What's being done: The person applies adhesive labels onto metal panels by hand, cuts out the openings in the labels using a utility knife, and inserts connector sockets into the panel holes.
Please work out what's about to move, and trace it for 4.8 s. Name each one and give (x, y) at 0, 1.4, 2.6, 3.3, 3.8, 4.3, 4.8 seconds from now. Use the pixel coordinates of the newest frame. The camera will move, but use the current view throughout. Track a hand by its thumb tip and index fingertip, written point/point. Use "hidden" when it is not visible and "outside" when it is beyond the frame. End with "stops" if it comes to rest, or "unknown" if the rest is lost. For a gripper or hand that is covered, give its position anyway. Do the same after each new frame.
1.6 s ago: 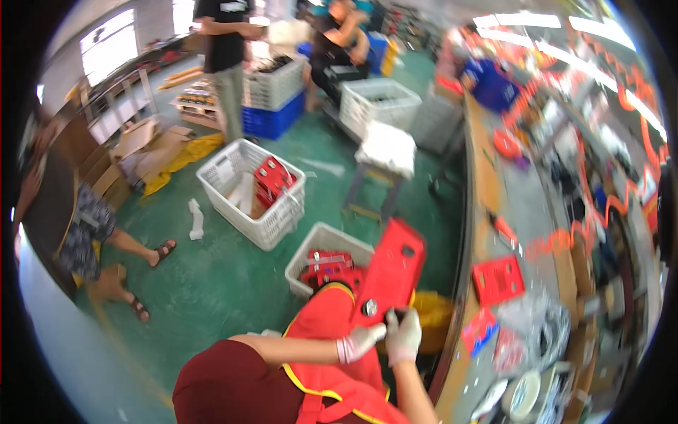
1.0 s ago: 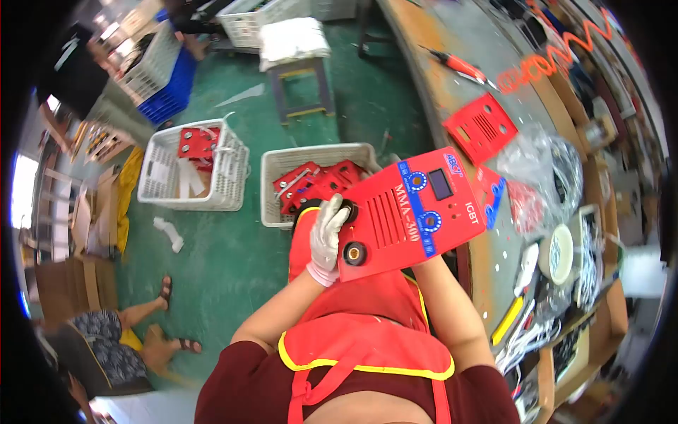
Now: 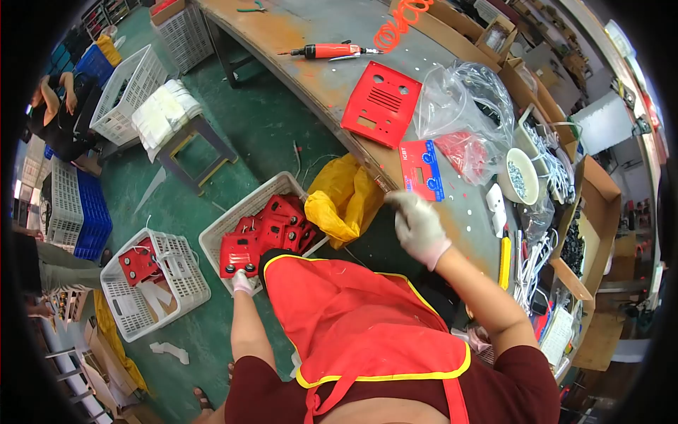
red MMA-300 metal panel: (381, 103) (472, 294) (486, 290) stops
red and blue adhesive label: (422, 170) (422, 170) (478, 233) (466, 223) (459, 228) (415, 212) (444, 218)
left hand: (242, 268)/(244, 265) (416, 185)/(384, 175) (482, 244)/(481, 229) (474, 238)/(473, 230) (472, 239)/(470, 233) (425, 217)/(423, 213) (456, 226)/(452, 216)
right hand: (403, 212)/(392, 199) (507, 264)/(504, 258) (503, 236)/(495, 232) (491, 239)/(498, 232) (476, 238)/(480, 235) (477, 232)/(482, 231) (483, 240)/(479, 233)

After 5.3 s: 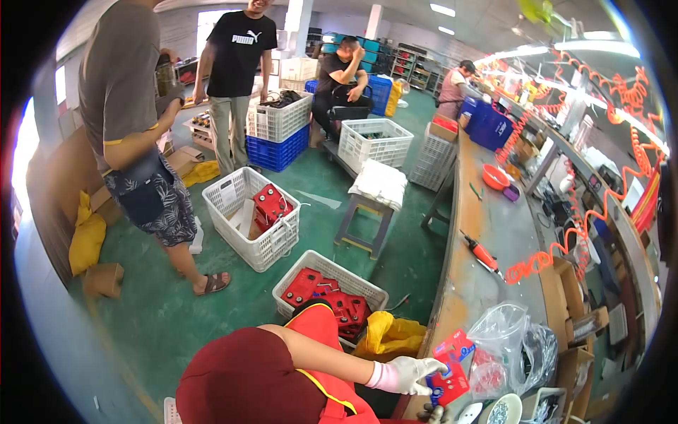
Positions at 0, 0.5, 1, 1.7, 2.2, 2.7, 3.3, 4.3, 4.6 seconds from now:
red and blue adhesive label: (446, 382) (433, 391) (449, 401) (434, 339) (460, 363) (463, 374) (476, 382) outside outside
white label backing sheet: hidden hidden hidden (445, 383) (443, 398) (442, 400) stops
left hand: (429, 389)/(442, 370) (423, 404)/(446, 373) (427, 412)/(444, 393) (417, 311)/(419, 314) (439, 374)/(440, 373) (434, 408)/(438, 403) (390, 420)/(389, 408) outside (394, 411)/(401, 406)
right hand: (437, 407)/(436, 401) (428, 410)/(416, 404) (445, 408)/(436, 406) (467, 409)/(461, 408) (443, 407)/(447, 407) (454, 405)/(449, 407) (461, 407)/(459, 409) outside outside

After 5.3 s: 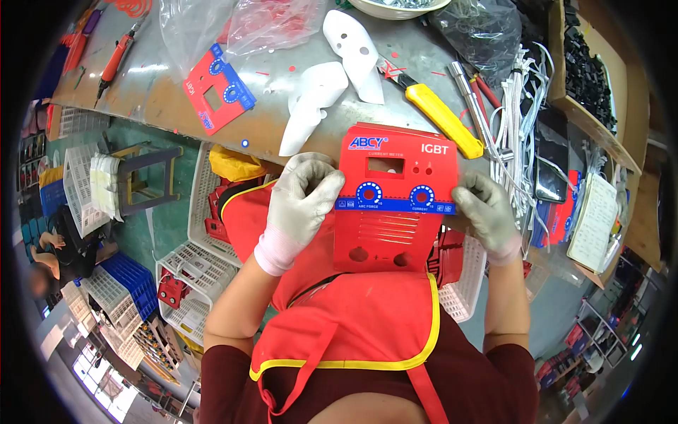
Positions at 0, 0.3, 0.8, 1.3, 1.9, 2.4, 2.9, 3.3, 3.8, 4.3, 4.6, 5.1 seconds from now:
left hand: (340, 177)/(337, 186) (343, 171)/(340, 181) (345, 175)/(345, 179) (344, 172)/(343, 178) (345, 175)/(345, 170) (347, 170)/(345, 172) (346, 171)/(342, 172) (348, 172)/(344, 174) (348, 174)/(342, 179) (348, 171)/(343, 166) stops

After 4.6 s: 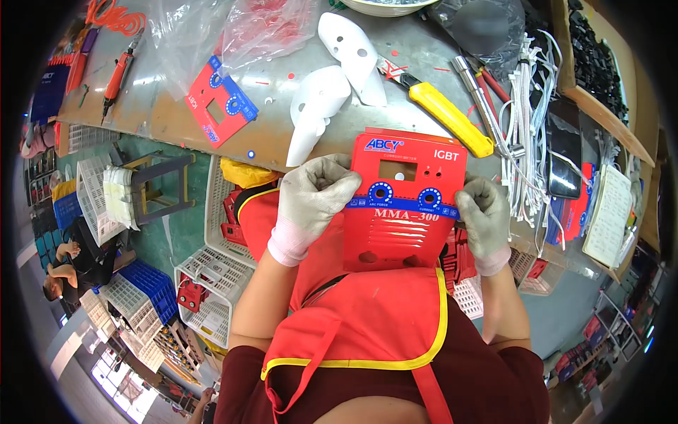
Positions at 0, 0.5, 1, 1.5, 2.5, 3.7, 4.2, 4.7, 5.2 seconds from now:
red MMA-300 metal panel: (400, 207) (400, 207) (400, 207) (400, 207) (404, 208) (391, 221) (366, 241) (371, 246) (367, 254)
red and blue adhesive label: (406, 174) (406, 174) (407, 173) (407, 173) (406, 171) (393, 173) (371, 191) (378, 214) (376, 227)
yellow utility knife: (444, 113) (444, 113) (444, 113) (444, 113) (444, 113) (444, 113) (480, 96) (437, 290) (437, 302)
left hand: (355, 177)/(352, 170) (354, 177)/(352, 170) (354, 176)/(350, 181) (354, 176)/(349, 181) (367, 181)/(347, 176) (360, 212)/(318, 186) (343, 221)/(349, 210) (357, 255)/(351, 245) (361, 267)/(361, 263)
right hand: (458, 195)/(461, 200) (458, 194)/(461, 202) (458, 194)/(461, 199) (457, 194)/(460, 199) (450, 194)/(462, 198) (417, 198)/(448, 146) (473, 115)/(482, 75) (422, 293)/(415, 260) (417, 298)/(411, 271)

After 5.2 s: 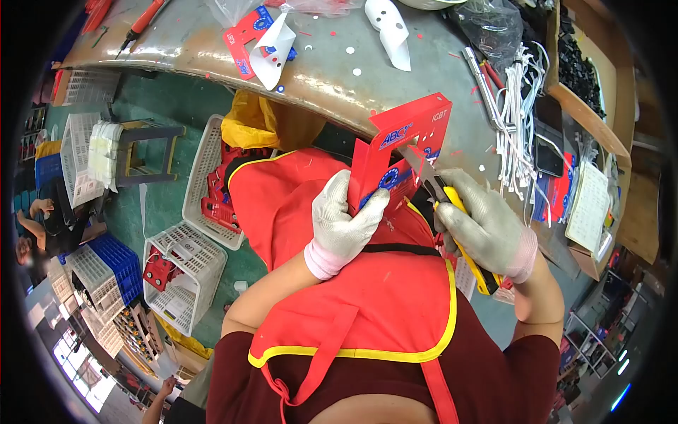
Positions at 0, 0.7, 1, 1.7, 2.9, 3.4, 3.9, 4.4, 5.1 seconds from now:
red and blue adhesive label: (399, 155) (400, 162) (397, 165) (397, 165) (396, 151) (394, 147) (392, 148) (394, 150) (389, 146)
yellow utility knife: (460, 223) (460, 230) (449, 234) (423, 247) (438, 180) (414, 186) (449, 177) (449, 183) (460, 223)
left hand: (379, 199)/(383, 188) (379, 203)/(383, 198) (375, 202)/(379, 199) (378, 204)/(368, 185) (375, 200)/(378, 192) (374, 189)/(362, 181) (373, 187)/(358, 185) (372, 191)/(363, 184) (369, 189)/(357, 184)
right hand: (447, 208)/(435, 190) (442, 204)/(430, 205) (431, 201)/(416, 210) (400, 203)/(386, 213) (450, 200)/(443, 166) (441, 202)/(425, 173) (454, 190)/(441, 161) (451, 191)/(445, 164) (440, 209)/(426, 208)

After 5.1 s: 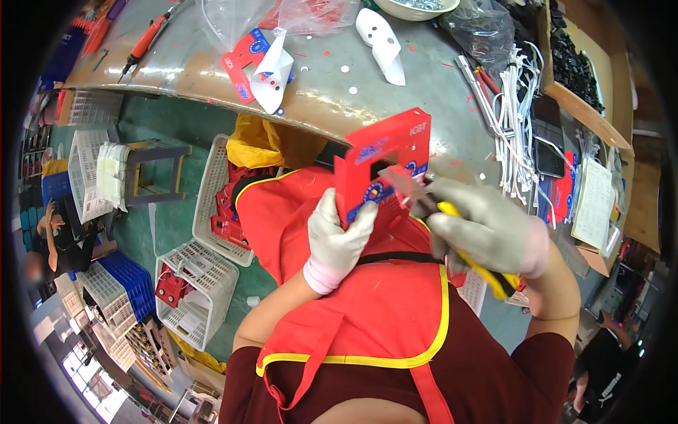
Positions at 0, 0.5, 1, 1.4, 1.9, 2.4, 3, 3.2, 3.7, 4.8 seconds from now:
red MMA-300 metal panel: (382, 181) (376, 178) (410, 177) (410, 166) (389, 165) (397, 166) (380, 185) (377, 190) (385, 173) (399, 173)
red and blue adhesive label: (387, 163) (367, 142) (406, 137) (410, 127) (391, 125) (401, 125) (373, 131) (374, 133) (383, 127) (397, 134)
yellow utility knife: (459, 235) (464, 165) (462, 115) stops
small black plastic insert: hidden hidden hidden hidden hidden (477, 118) (384, 147) (380, 153) (391, 120) (393, 130)
left hand: (370, 206)/(358, 202) (346, 174)/(345, 156) (361, 155)/(380, 147) (359, 157)/(371, 166) (348, 155)/(348, 155) (361, 153)/(363, 147) (357, 140)/(358, 126) (363, 135)/(362, 120) (361, 142)/(361, 110) (398, 128)/(384, 116)
right hand: (435, 224)/(423, 224) (416, 127)/(427, 74) (500, 97)/(499, 77) (568, 34)/(561, 24) (554, 26)/(555, 21) (465, 132)/(465, 124) (379, 151)/(367, 123) (385, 149)/(366, 126) (403, 135)/(395, 101) (404, 139)/(392, 98)

